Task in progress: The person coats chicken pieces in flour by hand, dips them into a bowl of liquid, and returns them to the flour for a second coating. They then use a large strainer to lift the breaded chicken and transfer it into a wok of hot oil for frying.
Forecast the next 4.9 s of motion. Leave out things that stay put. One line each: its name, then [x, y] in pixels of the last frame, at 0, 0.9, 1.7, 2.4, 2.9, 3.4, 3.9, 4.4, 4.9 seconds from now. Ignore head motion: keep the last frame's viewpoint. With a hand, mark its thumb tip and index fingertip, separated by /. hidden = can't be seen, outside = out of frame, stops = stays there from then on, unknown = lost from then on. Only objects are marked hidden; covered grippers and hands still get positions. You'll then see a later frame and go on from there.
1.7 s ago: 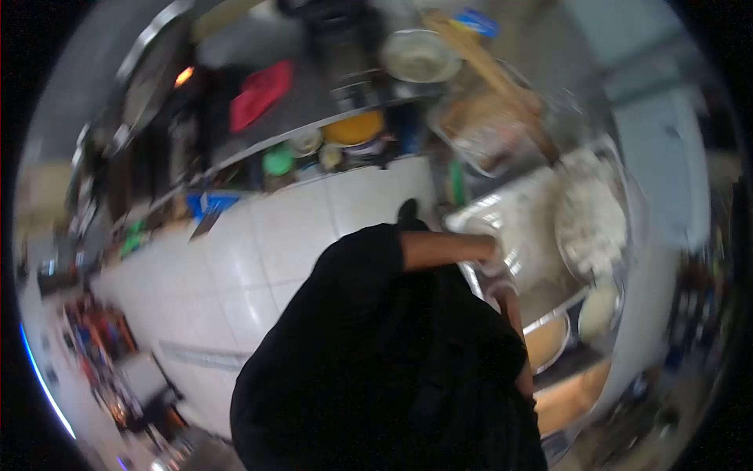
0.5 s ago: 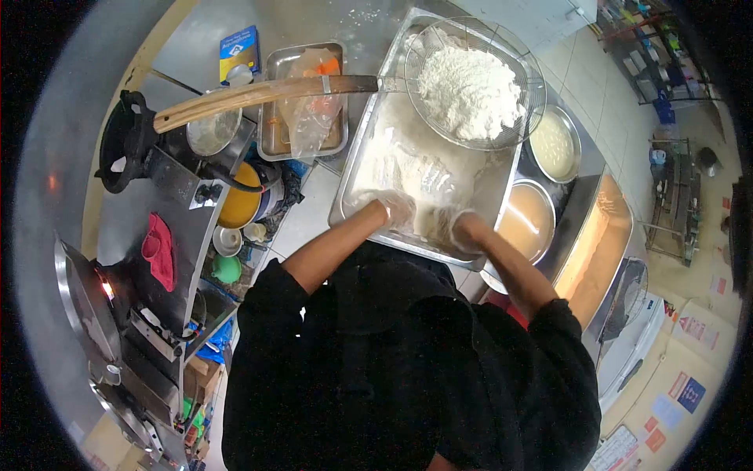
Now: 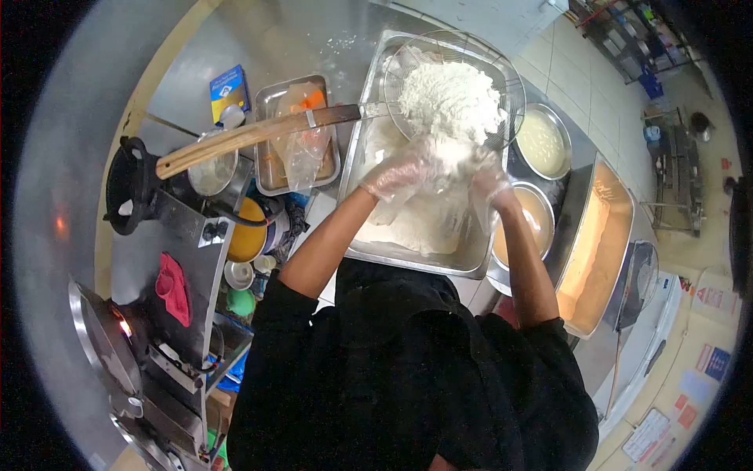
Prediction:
wire strainer with long wooden handle: [351, 113] [351, 113] [354, 160] [420, 316] [415, 314] [447, 298] [423, 338] [446, 323] [412, 324]
batch of small floured chicken pieces: [451, 102] [451, 102] [445, 113] [475, 234] [479, 236] [465, 234] [487, 251] [452, 261] [456, 239]
left hand: [430, 171]/[438, 162] [395, 175]/[396, 166] [285, 254]/[285, 237] [336, 403]/[334, 400] [356, 428]/[354, 428] [341, 414]/[339, 410] [354, 419]/[350, 415] [354, 410]/[351, 408] [353, 411]/[349, 407]
right hand: [462, 175]/[460, 156] [412, 164]/[407, 157] [382, 128]/[373, 125] [421, 239]/[412, 246] [420, 248]/[414, 256] [435, 249]/[420, 248] [425, 278]/[421, 286] [438, 280]/[436, 288] [426, 277]/[408, 278]

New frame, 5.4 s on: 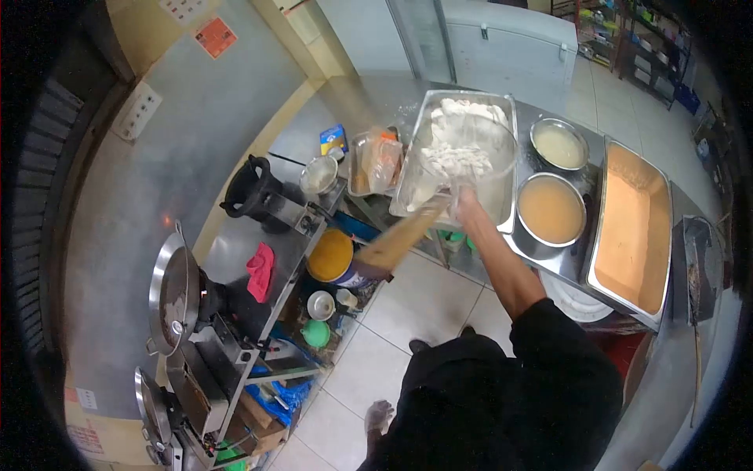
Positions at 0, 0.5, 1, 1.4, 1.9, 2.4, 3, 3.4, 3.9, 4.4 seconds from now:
wire strainer with long wooden handle: [442, 200] [432, 220] [417, 201] [421, 193] stops
small steel mixing bowl: [319, 175] [319, 175] [319, 175] [319, 175] [319, 175] [319, 175] [356, 117] [450, 141] [432, 122] [410, 114]
batch of small floured chicken pieces: [455, 161] [469, 158] [466, 144] [452, 145] [442, 149] [455, 162] [476, 103] [437, 130] [427, 121] [404, 112]
left hand: [389, 406]/[388, 402] [384, 395]/[385, 390] [373, 364]/[371, 361] [342, 261]/[342, 259] [365, 235]/[369, 237] [316, 187]/[330, 191] [339, 124]/[345, 129] [422, 149]/[421, 147] [405, 132]/[408, 131] [390, 121]/[395, 119]
right hand: [444, 184]/[438, 186] [438, 193]/[433, 194] [433, 184]/[426, 184] [426, 187]/[426, 193] [443, 163]/[449, 151] [461, 159]/[455, 151] [483, 94]/[481, 97] [437, 116]/[433, 109] [448, 168]/[454, 153] [447, 158]/[451, 154]

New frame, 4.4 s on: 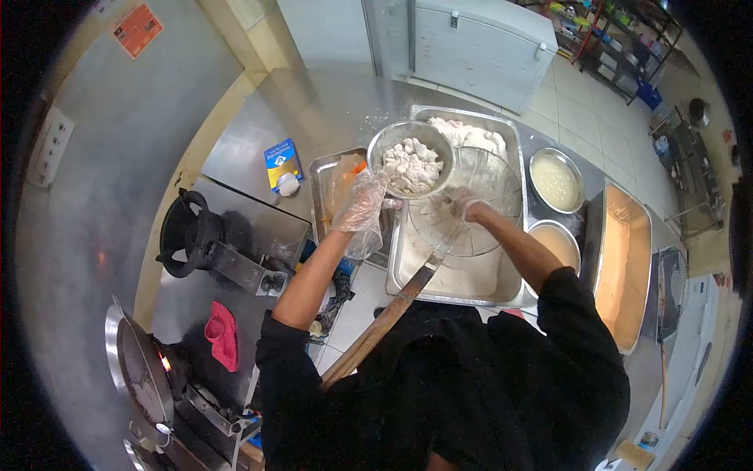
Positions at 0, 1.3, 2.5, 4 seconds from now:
wire strainer with long wooden handle: [429, 267] [429, 267] [429, 267] [452, 251]
small steel mixing bowl: [411, 160] [419, 165] [445, 177] [251, 343]
batch of small floured chicken pieces: [412, 166] [421, 171] [445, 178] [254, 347]
left hand: [388, 177]/[391, 168] [398, 179]/[402, 173] [421, 195]/[423, 186] [262, 377]/[258, 368]
right hand: [445, 208]/[447, 199] [454, 210]/[454, 200] [512, 159]/[498, 149] [458, 229]/[449, 239]

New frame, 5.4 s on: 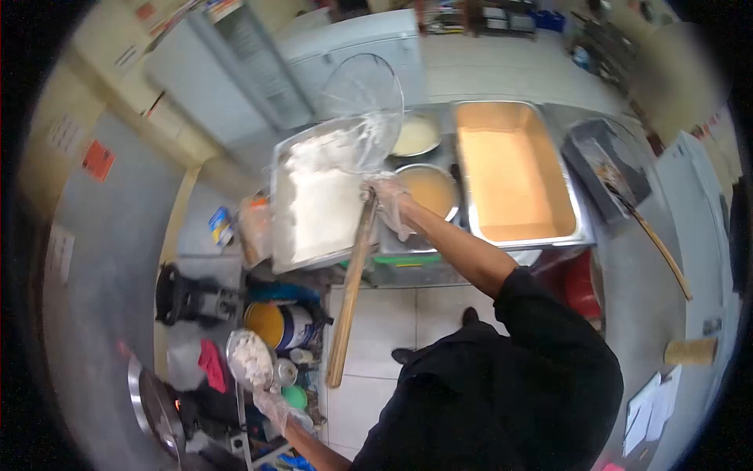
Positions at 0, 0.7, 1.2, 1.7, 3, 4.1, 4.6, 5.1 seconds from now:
wire strainer with long wooden handle: [371, 200] [580, 149] [569, 134] [583, 125] stops
small steel mixing bowl: [251, 359] [292, 324] [302, 300] [295, 250] [302, 179] [342, 145] [350, 131] [351, 129]
batch of small floured chicken pieces: [251, 359] [293, 324] [305, 301] [297, 250] [305, 179] [344, 145] [351, 133] [351, 132]
black spoon: hidden hidden [456, 172] [456, 172] [447, 163] [411, 140] [391, 100] [375, 94]
left hand: [260, 382]/[262, 377] [313, 353]/[311, 350] [312, 330]/[312, 325] [295, 279]/[293, 274] [286, 200]/[291, 198] [326, 160]/[332, 162] [334, 145]/[339, 147] [336, 143]/[341, 146]
right hand: [369, 180]/[368, 188] [591, 146]/[590, 144] [581, 134]/[572, 136] [447, 188]/[445, 190] [442, 157]/[451, 173] [423, 139]/[424, 140] [408, 102]/[407, 104] [401, 101]/[395, 94]

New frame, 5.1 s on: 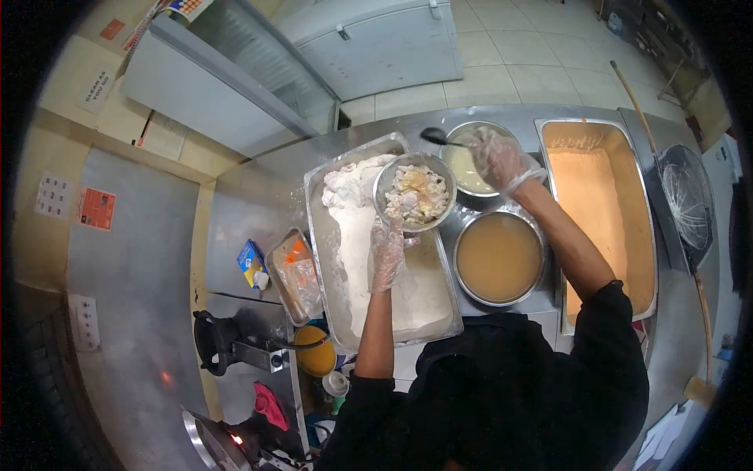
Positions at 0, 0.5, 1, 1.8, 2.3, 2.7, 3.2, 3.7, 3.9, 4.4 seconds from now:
black spoon: [445, 139] [490, 179] [456, 154] [502, 179] [470, 154] [451, 153] [506, 175] [471, 153] [447, 174] [503, 172]
right hand: [484, 158]/[475, 143] [507, 184]/[506, 182] [487, 168]/[484, 164] [519, 184]/[521, 184] [500, 169]/[497, 164] [489, 167]/[485, 157] [522, 178]/[523, 180] [503, 167]/[499, 165] [485, 179]/[482, 172] [515, 175]/[519, 178]

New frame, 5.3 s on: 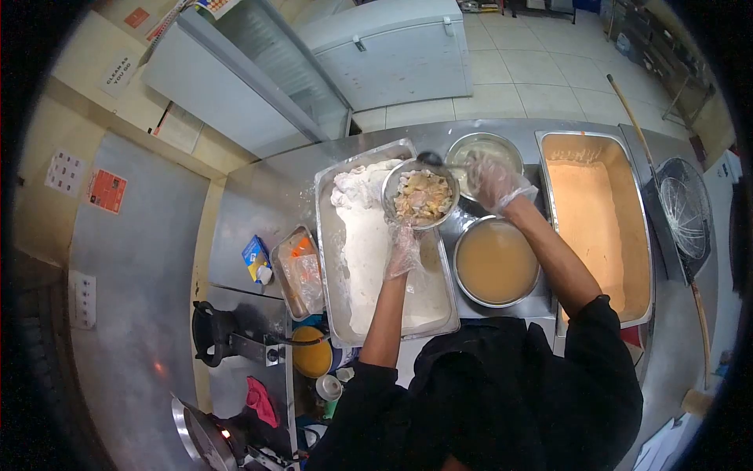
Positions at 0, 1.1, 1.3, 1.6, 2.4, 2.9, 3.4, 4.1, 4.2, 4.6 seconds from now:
small steel mixing bowl: [421, 194] [399, 250] [367, 286] [323, 338] [286, 336] [284, 283] [277, 281] [284, 279] stops
batch of small floured chicken pieces: [422, 198] [387, 259] [356, 297] [312, 346] [282, 347] [277, 291] [282, 283] stops
black spoon: [442, 162] [503, 170] stops
left hand: [413, 218]/[411, 205] [394, 279]/[395, 273] [365, 314]/[364, 304] [323, 360]/[321, 347] [287, 352]/[287, 343] [278, 298]/[277, 291] [268, 297]/[271, 293] [280, 296]/[281, 293] stops
right hand: [478, 174]/[476, 166] [410, 267]/[411, 252] [371, 298]/[376, 286] [324, 360]/[314, 346] [286, 351]/[279, 344] [281, 296]/[280, 286] [294, 279]/[295, 272] [291, 282]/[285, 271] [296, 282]/[292, 271] [287, 287]/[283, 274]

